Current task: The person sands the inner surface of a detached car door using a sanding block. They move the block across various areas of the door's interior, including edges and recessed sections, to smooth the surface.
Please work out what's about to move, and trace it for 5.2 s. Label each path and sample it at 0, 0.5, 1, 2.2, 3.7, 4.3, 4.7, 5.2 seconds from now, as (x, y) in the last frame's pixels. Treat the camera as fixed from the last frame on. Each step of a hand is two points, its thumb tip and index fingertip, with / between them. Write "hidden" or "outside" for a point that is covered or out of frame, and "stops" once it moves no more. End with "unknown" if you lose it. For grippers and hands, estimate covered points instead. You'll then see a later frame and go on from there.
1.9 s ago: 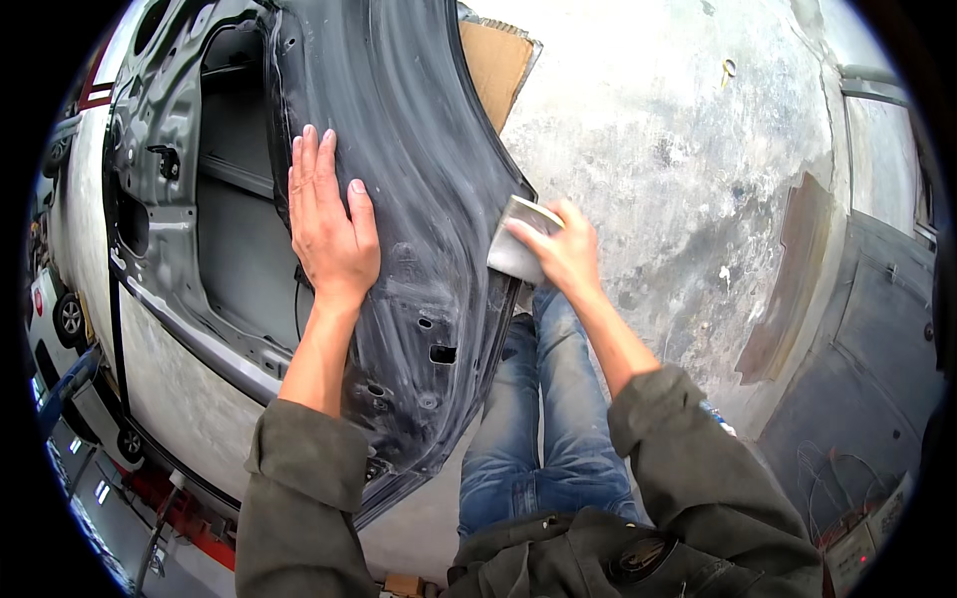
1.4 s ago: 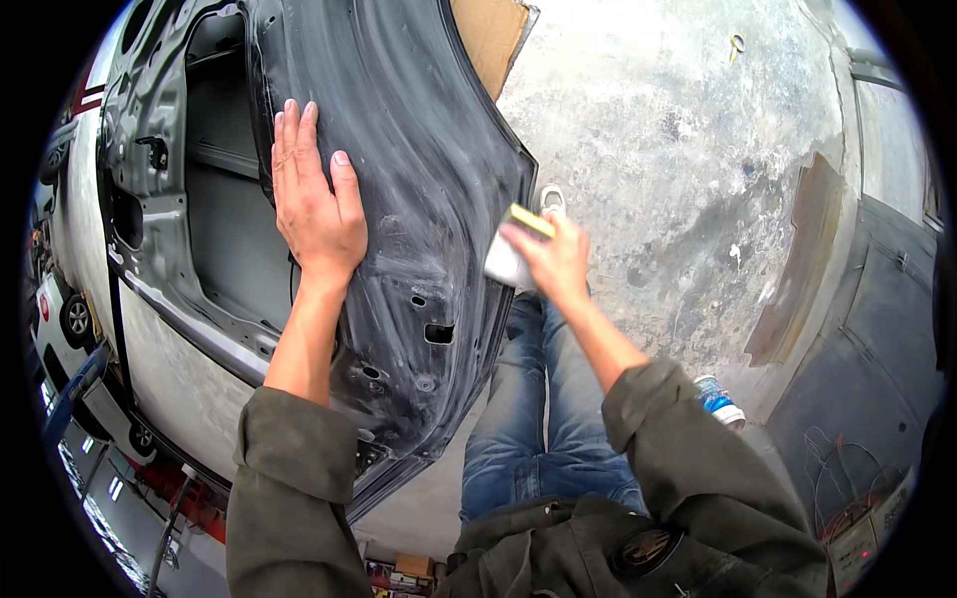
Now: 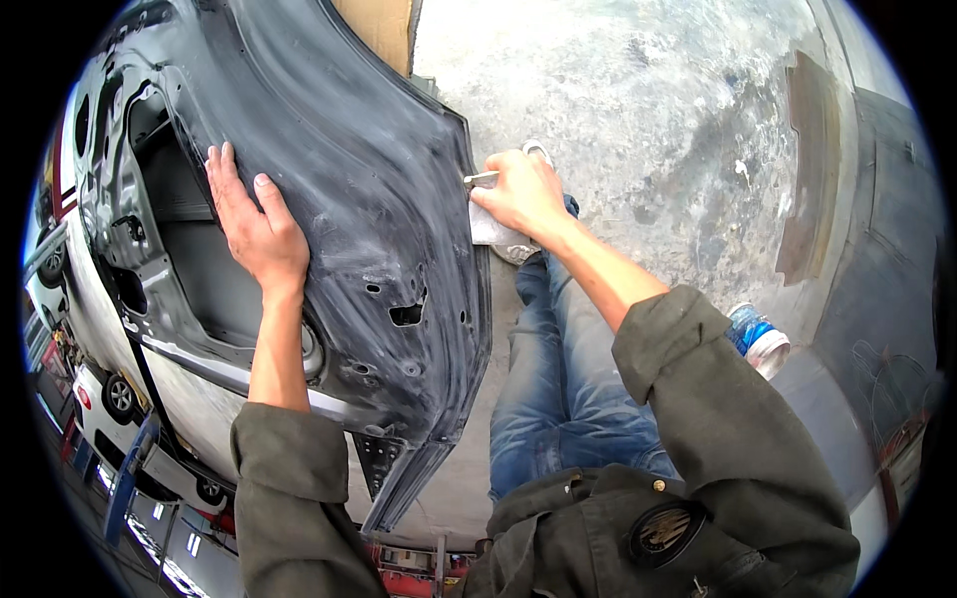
yellow and grey sanding block: (487, 209) (487, 341) (430, 213) (298, 120) (257, 37) outside (206, 8) (235, 9)
right hand: (481, 188)/(491, 184) (482, 330)/(494, 331) (443, 245)/(435, 197) (299, 148)/(296, 106) (250, 76)/(260, 27) outside (227, 26)/(193, 9) (276, 18)/(208, 35)

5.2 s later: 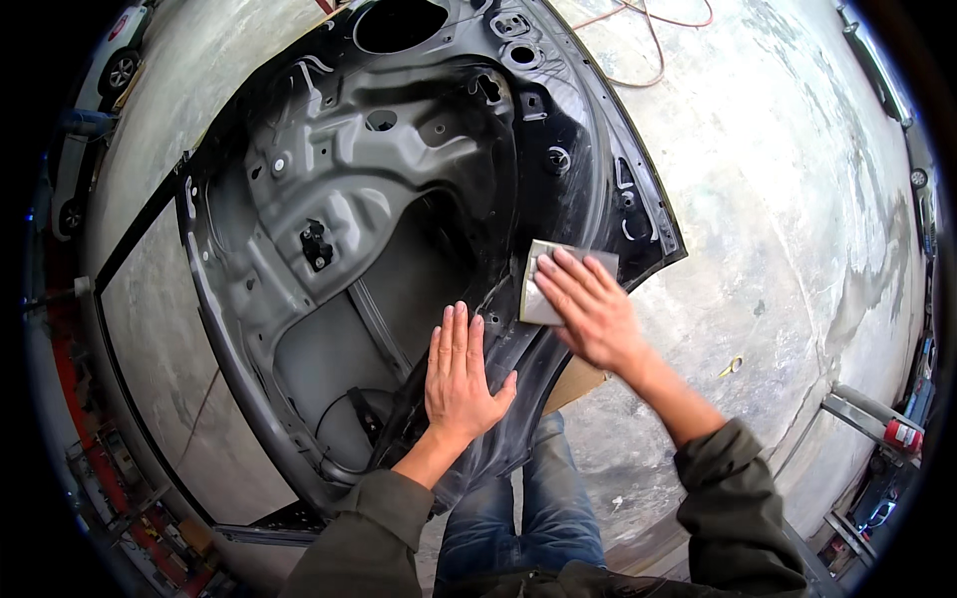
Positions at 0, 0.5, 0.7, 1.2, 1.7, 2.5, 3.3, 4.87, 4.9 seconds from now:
yellow and grey sanding block: (562, 283) (550, 265) (542, 190) (572, 150) (572, 191) (586, 101) (555, 189) (546, 86) (546, 80)
left hand: (506, 376)/(474, 315) (506, 373)/(471, 314) (512, 365)/(481, 305) (515, 364)/(485, 303) (515, 345)/(481, 278) (516, 346)/(481, 280) (515, 351)/(481, 284) (532, 337)/(479, 272) (530, 338)/(477, 272)
right hand: (557, 331)/(536, 273) (556, 298)/(526, 253) (533, 232)/(524, 179) (567, 177)/(575, 129) (551, 226)/(587, 181) (578, 113)/(590, 94) (542, 232)/(535, 177) (544, 121)/(554, 73) (540, 104)/(555, 59)

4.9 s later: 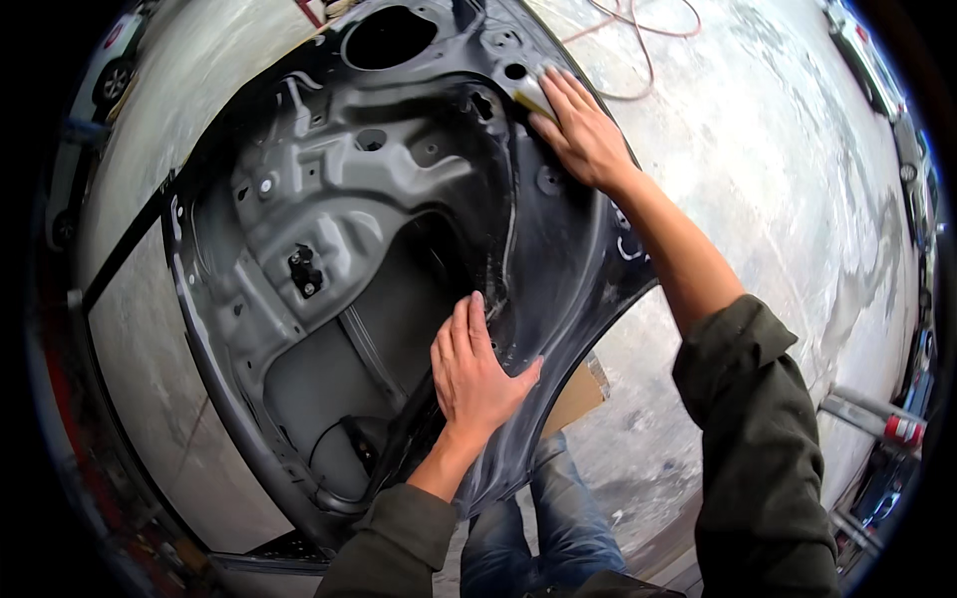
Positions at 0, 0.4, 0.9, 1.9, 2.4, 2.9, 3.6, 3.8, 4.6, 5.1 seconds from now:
yellow and grey sanding block: (540, 96) (574, 252) (617, 269) (612, 265) (578, 309) (577, 321) (632, 271) (560, 354) (613, 246) (616, 261)
left hand: (529, 361)/(473, 297) (516, 352)/(460, 290) (517, 360)/(466, 293) (519, 346)/(466, 284) (511, 345)/(457, 283) (505, 347)/(448, 284) (509, 347)/(459, 285) (513, 351)/(462, 289) stops
right hand: (534, 121)/(548, 74) (544, 280)/(584, 239) (603, 298)/(610, 251) (604, 295)/(603, 253) (535, 338)/(581, 299) (535, 348)/(577, 312) (598, 274)/(641, 259) (527, 380)/(562, 341) (589, 274)/(616, 240) (615, 291)/(616, 250)

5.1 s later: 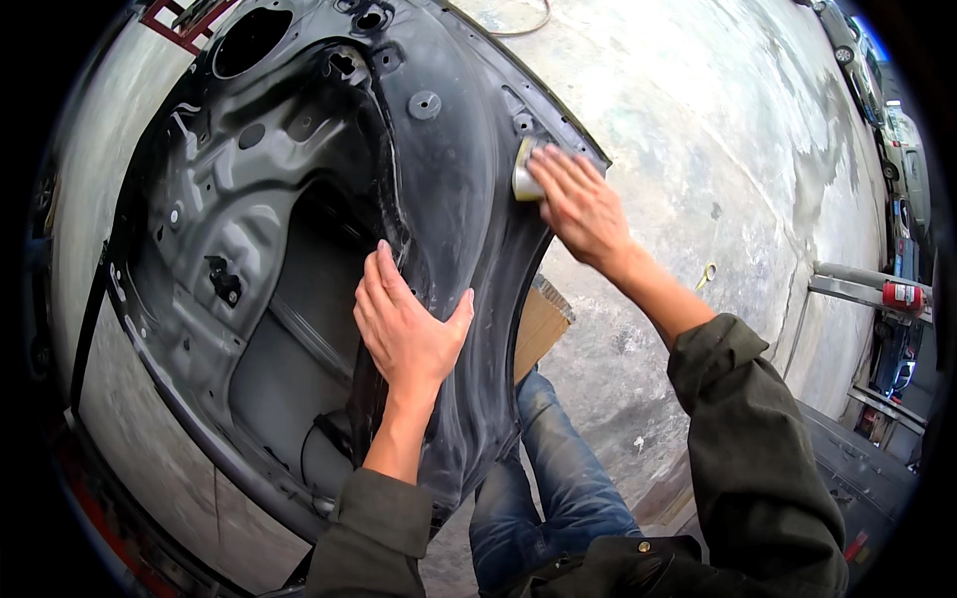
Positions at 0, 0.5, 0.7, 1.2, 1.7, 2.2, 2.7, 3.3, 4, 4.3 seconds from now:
yellow and grey sanding block: (537, 170) (549, 141) (564, 163) (542, 188) (537, 141) (528, 131) (526, 164) (481, 141) (494, 77) (517, 88)
left hand: (458, 294)/(380, 243) (463, 290)/(387, 240) (462, 294)/(383, 241) (456, 304)/(378, 250) (456, 313)/(377, 260) (451, 326)/(373, 271) (448, 328)/(366, 276) (443, 333)/(366, 278) (441, 323)/(359, 270) (440, 309)/(372, 250)
right hand: (547, 202)/(533, 159) (552, 171)/(557, 136) (555, 193)/(559, 150) (526, 228)/(533, 175) (524, 171)/(521, 128) (523, 169)/(514, 117) (519, 202)/(505, 159) (456, 174)/(482, 119) (503, 95)/(502, 74) (506, 114)/(512, 77)

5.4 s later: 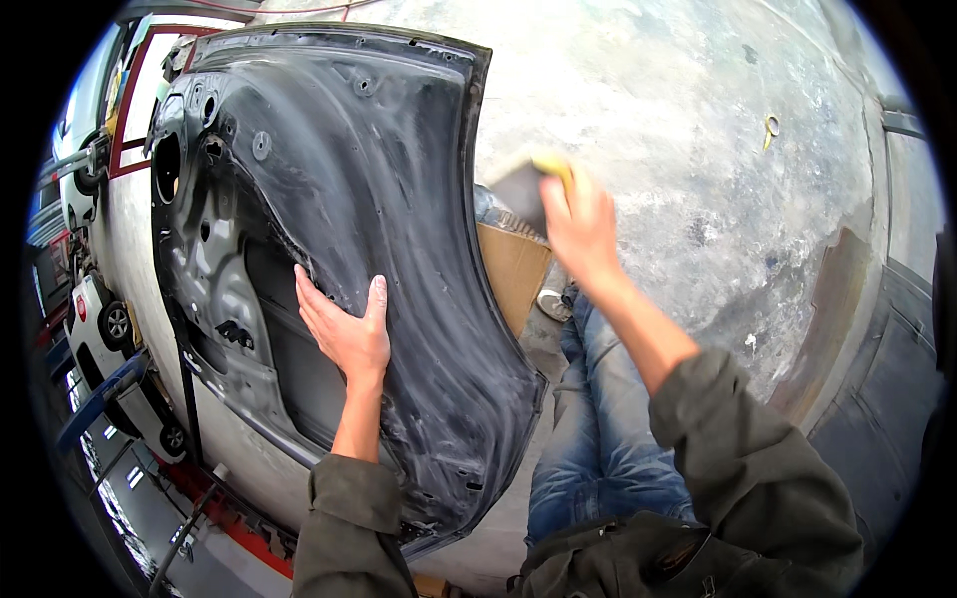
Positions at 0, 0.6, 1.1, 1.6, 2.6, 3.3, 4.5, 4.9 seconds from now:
yellow and grey sanding block: (532, 190) (483, 254) (561, 398) (448, 357) (502, 463) (520, 481) (450, 137) (458, 100)
left hand: (379, 279)/(296, 268) (381, 275)/(298, 265) (388, 271)/(300, 262) (379, 259)/(295, 260) (369, 261)/(291, 261) (364, 259)/(290, 259) (386, 273)/(300, 260) (383, 286)/(300, 267)
right hand: (542, 176)/(544, 165) (469, 259)/(487, 247) (561, 395)/(571, 381) (447, 400)/(434, 351) (514, 467)/(512, 458) (540, 488)/(525, 468) (446, 181)/(465, 127) (440, 131)/(472, 96)

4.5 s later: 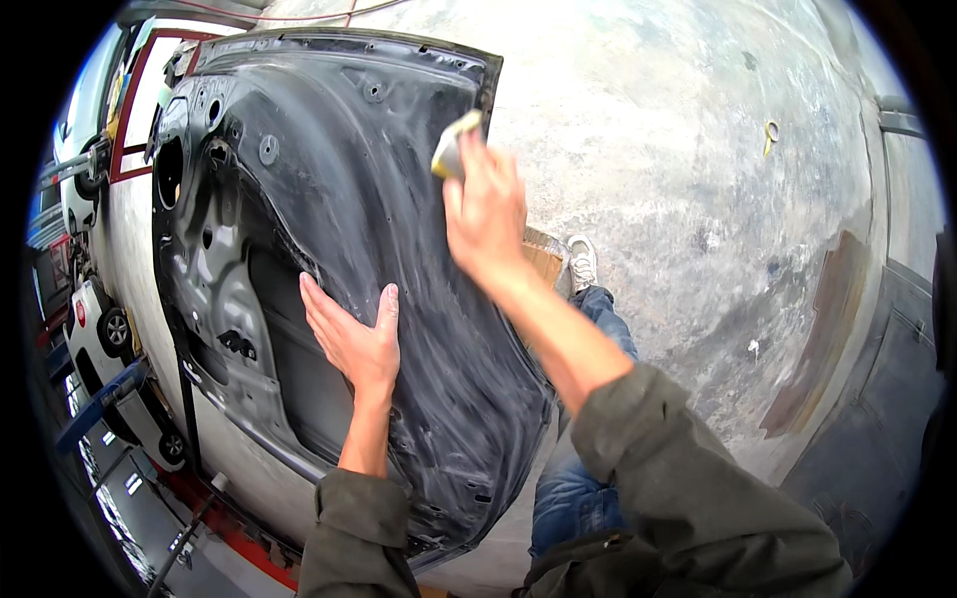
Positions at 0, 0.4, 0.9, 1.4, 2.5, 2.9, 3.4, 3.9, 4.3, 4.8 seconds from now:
yellow and grey sanding block: (458, 147) (466, 109) (460, 147) (471, 198) (476, 107) (306, 70) (318, 78) (256, 50) (275, 79) (299, 147)
left hand: (393, 286)/(305, 273) (390, 299)/(305, 280) (390, 302)/(306, 282) (402, 299)/(313, 280) (418, 291)/(321, 285) (437, 299)/(334, 299) (432, 270)/(326, 289) (410, 222)/(321, 259) (363, 231)/(309, 263) (334, 258)/(300, 272)
right hand: (454, 191)/(473, 136) (448, 141)/(480, 105) (442, 181)/(452, 116) (481, 230)/(451, 176) (495, 154)/(444, 99) (319, 87)/(292, 69) (335, 102)/(304, 72) (262, 56)/(266, 59) (291, 89)/(262, 70) (324, 135)/(279, 154)

